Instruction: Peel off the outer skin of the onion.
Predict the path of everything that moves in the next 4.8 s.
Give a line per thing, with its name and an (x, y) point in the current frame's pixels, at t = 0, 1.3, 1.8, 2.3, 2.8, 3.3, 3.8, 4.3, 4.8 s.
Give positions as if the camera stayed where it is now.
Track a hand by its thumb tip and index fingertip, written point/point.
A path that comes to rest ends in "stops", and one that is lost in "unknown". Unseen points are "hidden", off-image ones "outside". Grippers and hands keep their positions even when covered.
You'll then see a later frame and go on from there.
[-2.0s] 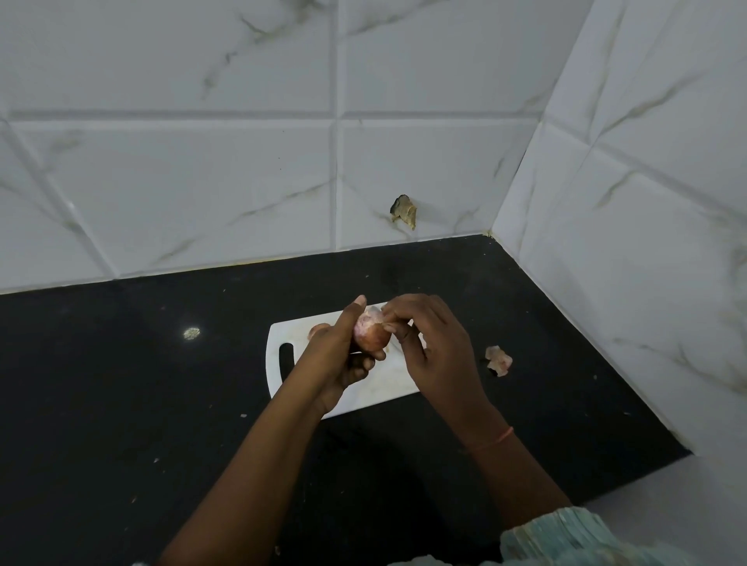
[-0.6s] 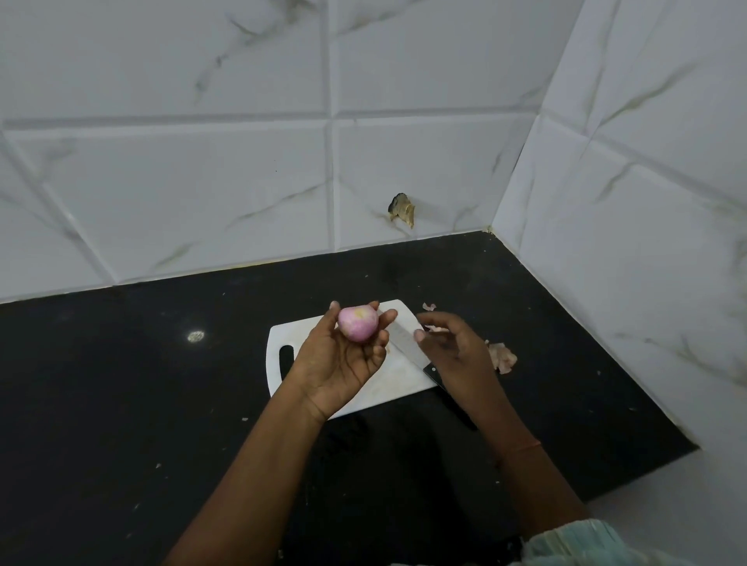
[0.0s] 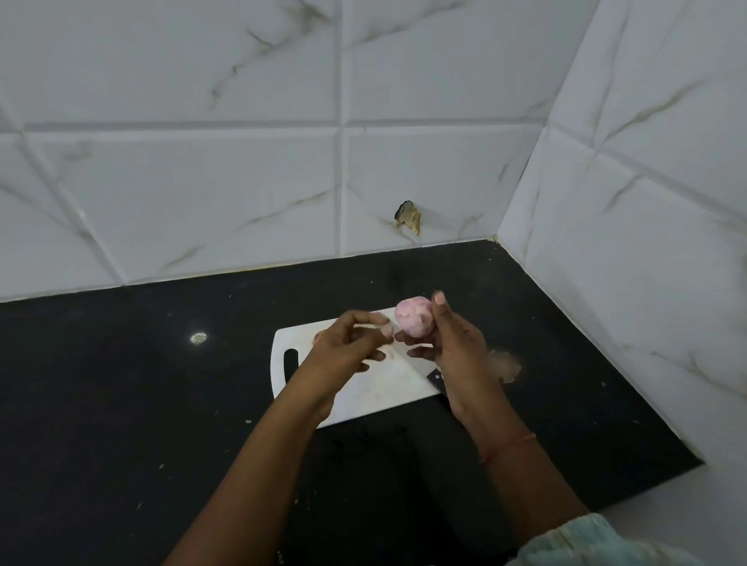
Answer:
small pink onion: (414, 316) (388, 331) (391, 324) (351, 301) (365, 304) (374, 316) (380, 320) (382, 318) (343, 315)
left hand: (388, 324)/(390, 321) (372, 300)/(412, 310) (394, 314)/(398, 301) (337, 291)/(351, 282) (346, 286)/(377, 281) (365, 293)/(385, 296) (366, 295)/(392, 305) (368, 295)/(392, 301) (343, 307)/(340, 295)
right hand: (437, 295)/(411, 307) (406, 321)/(407, 318) (412, 318)/(413, 320) (425, 316)/(420, 315) (433, 309)/(434, 311) (391, 313)/(392, 310) (409, 316)/(402, 322) (401, 317)/(399, 310) (464, 327)/(472, 335)

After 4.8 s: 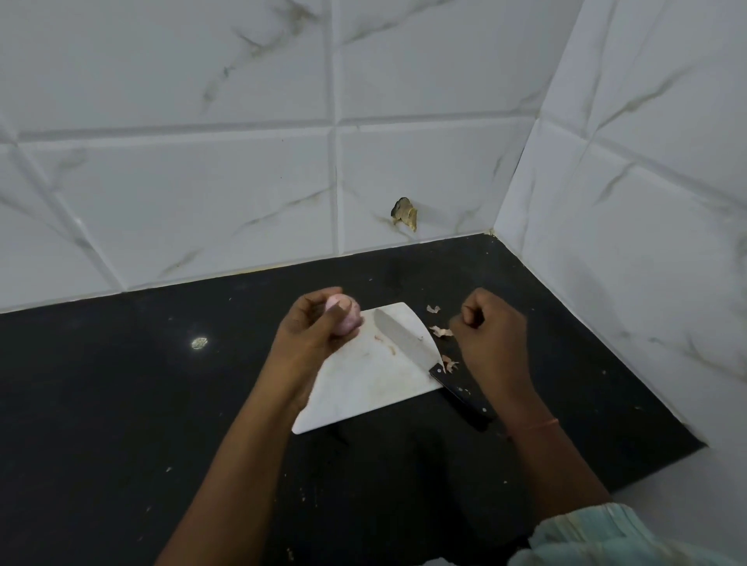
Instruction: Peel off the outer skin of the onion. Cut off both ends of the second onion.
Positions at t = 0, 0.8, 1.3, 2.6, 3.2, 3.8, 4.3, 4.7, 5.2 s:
small pink onion: (343, 313) (328, 375) (329, 374) (334, 369) stops
small orange-brown onion: (327, 339) (327, 339) (327, 339) (335, 334) (412, 354) (410, 349) (412, 346) stops
black-handled kitchen knife: (434, 369) (431, 363) (438, 350) (481, 351) (471, 364) (451, 358) (448, 355) (444, 352) (439, 346)
left hand: (343, 305)/(340, 293) (346, 379)/(328, 364) (349, 372)/(326, 366) (334, 348)/(334, 322) (423, 374)/(410, 343) (413, 362)/(398, 345) stops
right hand: (464, 320)/(472, 327) (441, 384)/(434, 355) (440, 367)/(441, 356) (470, 361)/(472, 357) (458, 379)/(458, 390) (436, 370)/(438, 383) (436, 369)/(438, 380) (433, 362)/(437, 374) (428, 358)/(432, 365)

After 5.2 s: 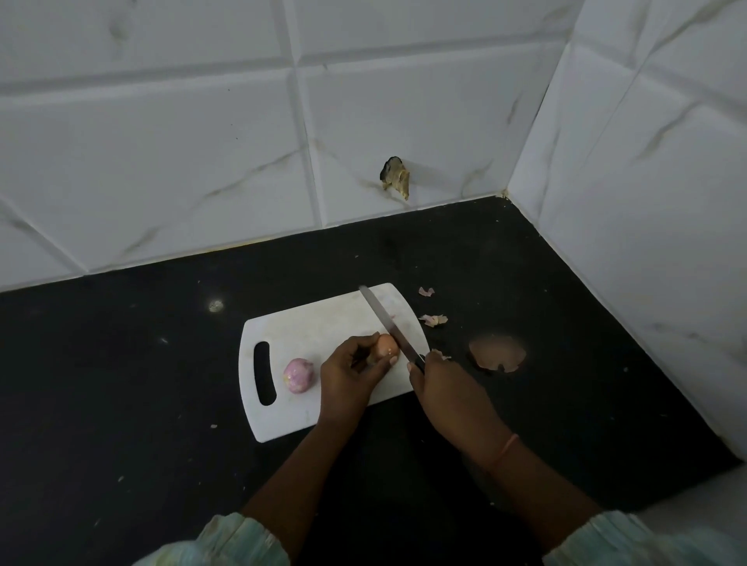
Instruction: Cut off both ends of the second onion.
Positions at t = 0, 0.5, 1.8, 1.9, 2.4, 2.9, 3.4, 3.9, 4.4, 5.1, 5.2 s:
small orange-brown onion: (386, 348) (387, 348) (371, 337) (372, 344) (375, 349) (369, 344) (368, 346) (369, 346) (369, 347) (339, 308) (329, 311)
black-handled kitchen knife: (413, 356) (413, 358) (417, 366) (431, 360) (463, 350) (408, 362) (411, 355) (405, 348) (399, 361) (402, 363) (407, 357)
left hand: (391, 359)/(382, 338) (396, 359)/(384, 339) (379, 336)/(369, 319) (375, 343)/(372, 331) (387, 362)/(376, 337) (379, 353)/(370, 334) (378, 352)/(371, 342) (381, 356)/(375, 341) (378, 356)/(373, 339) (333, 307)/(337, 296) (311, 309)/(330, 302)
right hand: (409, 359)/(417, 363) (410, 362)/(418, 366) (415, 372)/(422, 378) (428, 365)/(436, 376) (459, 357)/(465, 361) (409, 366)/(417, 377) (413, 354)/(417, 374) (405, 355)/(419, 375) (396, 361)/(410, 365) (398, 363)/(411, 369) (403, 355)/(414, 364)

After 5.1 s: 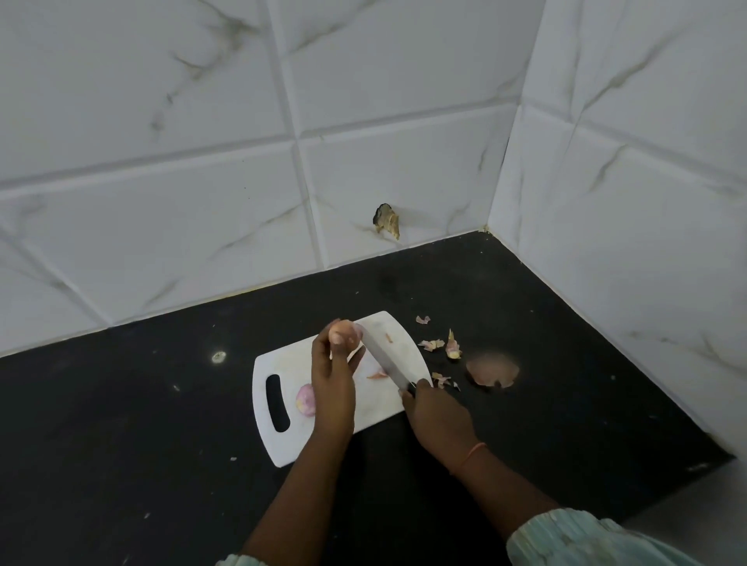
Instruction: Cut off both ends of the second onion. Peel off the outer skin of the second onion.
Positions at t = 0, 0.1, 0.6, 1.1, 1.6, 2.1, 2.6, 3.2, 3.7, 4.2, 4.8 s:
small orange-brown onion: (344, 335) (336, 338) (337, 363) (328, 366) (332, 361) (357, 344) (362, 345) (356, 342) (373, 344) (379, 340) (368, 345)
black-handled kitchen knife: (404, 382) (408, 375) (409, 376) (387, 388) (392, 399) stops
left hand: (340, 334)/(342, 325) (320, 338)/(336, 332) (320, 362)/(341, 344) (316, 362)/(341, 345) (316, 357)/(342, 342) (356, 349)/(359, 319) (354, 345)/(369, 323) (354, 347)/(363, 319) (355, 338)/(380, 328) (365, 336)/(383, 326) (352, 343)/(372, 332)
right hand: (401, 384)/(414, 391) (405, 376)/(416, 384) (413, 393)/(419, 380) (391, 384)/(404, 368) (409, 359)/(415, 339) (366, 344)/(366, 326) (388, 342)/(385, 338) (378, 351)/(378, 338) (391, 339)/(390, 336) (407, 338)/(403, 338) (447, 338)/(449, 333)

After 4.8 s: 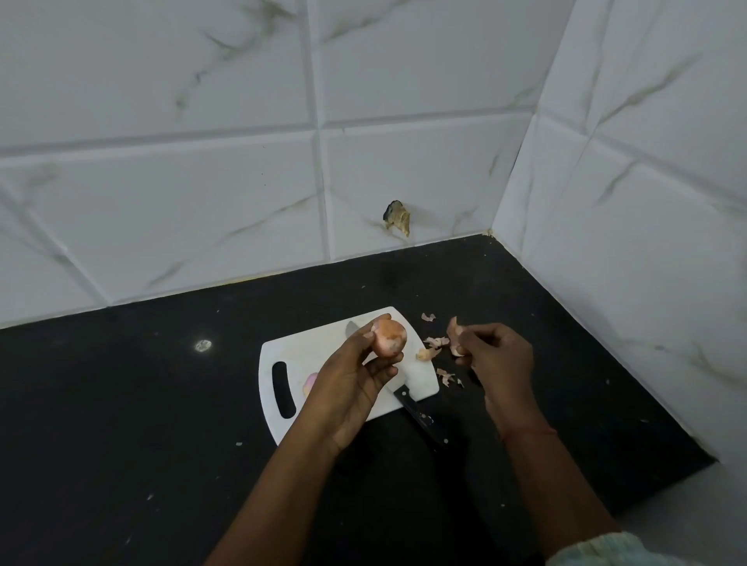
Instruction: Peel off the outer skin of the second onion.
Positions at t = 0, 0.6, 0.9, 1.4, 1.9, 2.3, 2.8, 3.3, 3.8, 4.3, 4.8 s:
small orange-brown onion: (388, 337) (375, 341) (358, 343) (352, 338) (343, 335) (345, 338) (349, 322) (350, 325) (347, 321) (343, 319) (338, 322)
left hand: (372, 334)/(392, 324) (370, 336)/(381, 318) (371, 343)/(370, 314) (346, 333)/(360, 319) (321, 325)/(360, 332) (339, 324)/(350, 329) (343, 336)/(348, 311) (338, 334)/(351, 318) (334, 328)/(346, 311) (333, 330)/(339, 308) (336, 333)/(330, 309)
right hand: (460, 334)/(462, 330) (391, 336)/(391, 327) (383, 333)/(383, 329) (391, 321)/(387, 318) (435, 321)/(436, 316) (361, 340)/(360, 313) (364, 328)/(372, 317) (369, 326)/(373, 322) (365, 326)/(369, 321) (361, 322)/(365, 312) (359, 324)/(361, 320)

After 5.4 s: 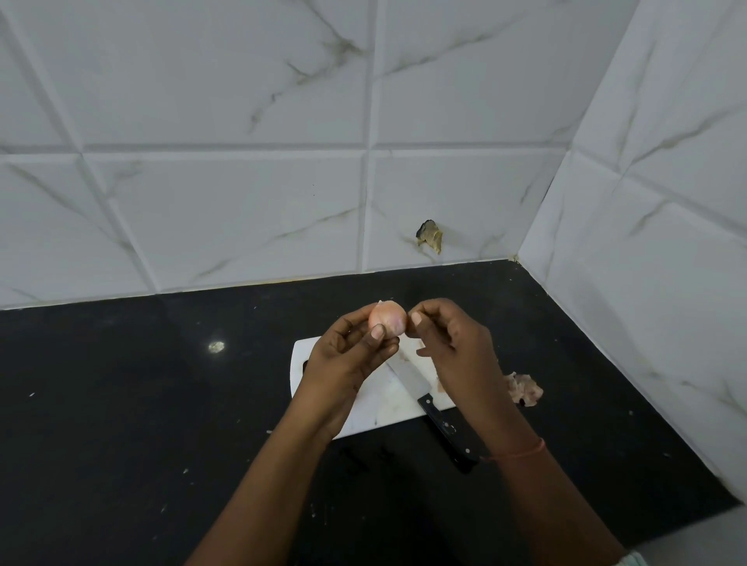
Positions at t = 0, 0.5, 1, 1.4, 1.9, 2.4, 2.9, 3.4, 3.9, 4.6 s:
small orange-brown onion: (388, 320) (382, 315) (383, 319) (382, 317) (378, 315) (381, 319) (384, 333) (380, 331) (374, 334) (375, 324)
left hand: (379, 328)/(381, 308) (384, 327)/(374, 303) (381, 331)/(377, 309) (373, 327)/(378, 305) (380, 325)/(373, 303) (376, 323)/(386, 314) (371, 325)/(395, 326) (367, 319)/(386, 324) (363, 329)/(389, 325) (366, 318)/(384, 317)
right hand: (417, 317)/(412, 315) (405, 324)/(403, 321) (402, 327)/(403, 328) (416, 313)/(411, 313) (401, 318)/(401, 315) (415, 318)/(412, 315) (433, 316)/(429, 314) (435, 303)/(430, 299) (422, 305)/(429, 294) (371, 336)/(379, 313)

